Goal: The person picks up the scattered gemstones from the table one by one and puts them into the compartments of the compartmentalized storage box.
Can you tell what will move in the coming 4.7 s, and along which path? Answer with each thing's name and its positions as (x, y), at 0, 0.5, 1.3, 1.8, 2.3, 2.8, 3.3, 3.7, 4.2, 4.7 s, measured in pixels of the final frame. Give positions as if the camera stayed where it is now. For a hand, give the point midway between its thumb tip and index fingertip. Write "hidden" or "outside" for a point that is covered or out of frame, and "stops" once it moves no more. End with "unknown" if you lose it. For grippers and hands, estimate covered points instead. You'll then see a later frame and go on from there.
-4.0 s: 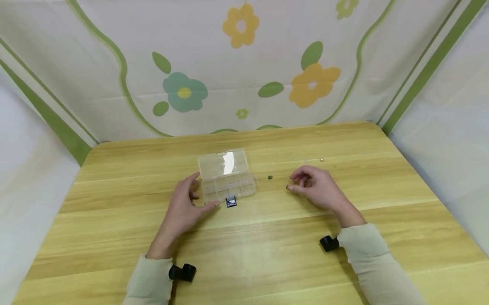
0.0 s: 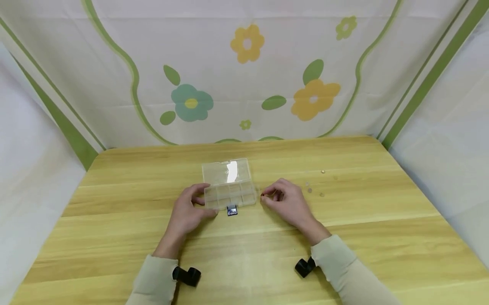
dark red gemstone: (262, 195) (258, 193) (253, 194) (246, 202) stops
green gemstone: (272, 187) (272, 187) (272, 187) (272, 187) (272, 187) (272, 187) (272, 189) (272, 188) (270, 187) (258, 185)
right hand: (263, 198) (258, 196) (253, 199) (254, 198) (267, 189) (272, 190) (271, 191) (272, 191) (270, 189) (259, 187)

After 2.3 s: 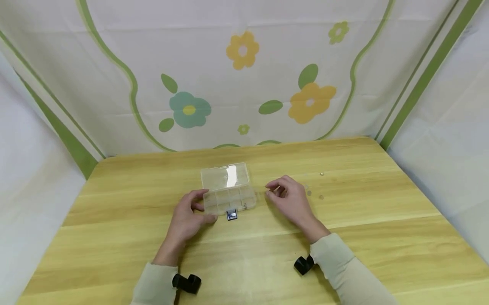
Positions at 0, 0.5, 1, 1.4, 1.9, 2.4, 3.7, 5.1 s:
green gemstone: (270, 190) (270, 190) (270, 192) (271, 192) (269, 191) (257, 189) (246, 189) (247, 191)
right hand: (266, 192) (271, 193) (270, 194) (271, 194) (269, 193) (258, 190) (246, 192) (247, 192)

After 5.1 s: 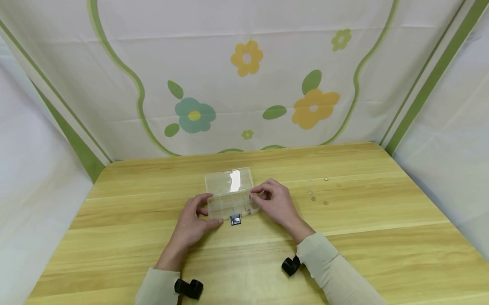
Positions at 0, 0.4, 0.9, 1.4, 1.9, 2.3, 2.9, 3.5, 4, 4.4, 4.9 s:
shiny pale gemstone: (326, 179) (326, 179) (326, 179) (326, 179) (326, 179) (326, 179) (326, 178) (324, 180) (320, 175) (305, 173) (272, 183)
right hand: (250, 196) (260, 190) (288, 176) (313, 172) (330, 174) (331, 177) (330, 179) (330, 180) (325, 175) (308, 174) (275, 185)

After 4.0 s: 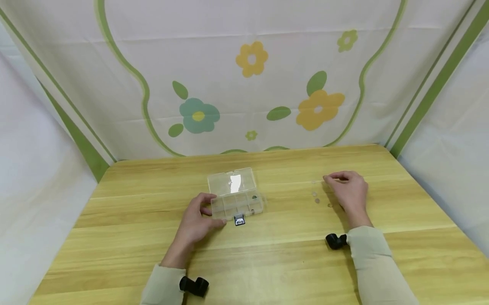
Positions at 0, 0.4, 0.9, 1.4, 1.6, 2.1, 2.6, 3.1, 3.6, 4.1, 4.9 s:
shiny pale gemstone: (324, 177) (309, 174) (276, 184) (258, 194) (251, 199) (245, 204) (244, 207) stops
right hand: (329, 177) (313, 176) (279, 186) (258, 197) (253, 201) (246, 206) (245, 209) (245, 210) (246, 210) (271, 188) (311, 179)

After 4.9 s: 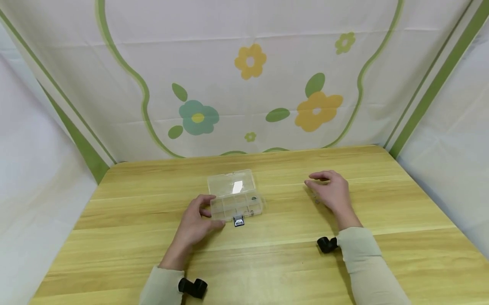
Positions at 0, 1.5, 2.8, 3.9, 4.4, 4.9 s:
small clear gemstone: hidden (311, 183) (289, 182) (264, 188) (254, 190) (245, 194)
right hand: (310, 180) (314, 183) (291, 183) (264, 189) (254, 192) (245, 196)

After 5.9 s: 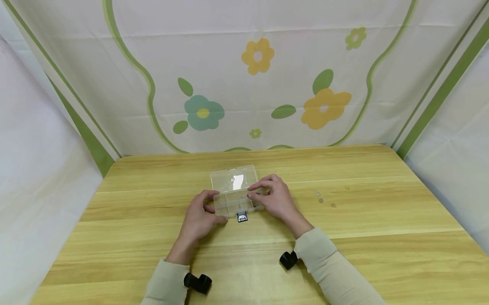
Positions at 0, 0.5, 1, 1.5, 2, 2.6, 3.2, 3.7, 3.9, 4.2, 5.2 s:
whitish translucent gemstone: (318, 193) (318, 193) (318, 193) (318, 193) (317, 194) (316, 194) (316, 192) (307, 185) (299, 184) (286, 184) (265, 192)
right hand: (248, 195) (260, 190) (296, 181) (314, 184) (315, 191) (317, 194) (318, 193) (309, 186) (301, 184) (287, 185) (265, 193)

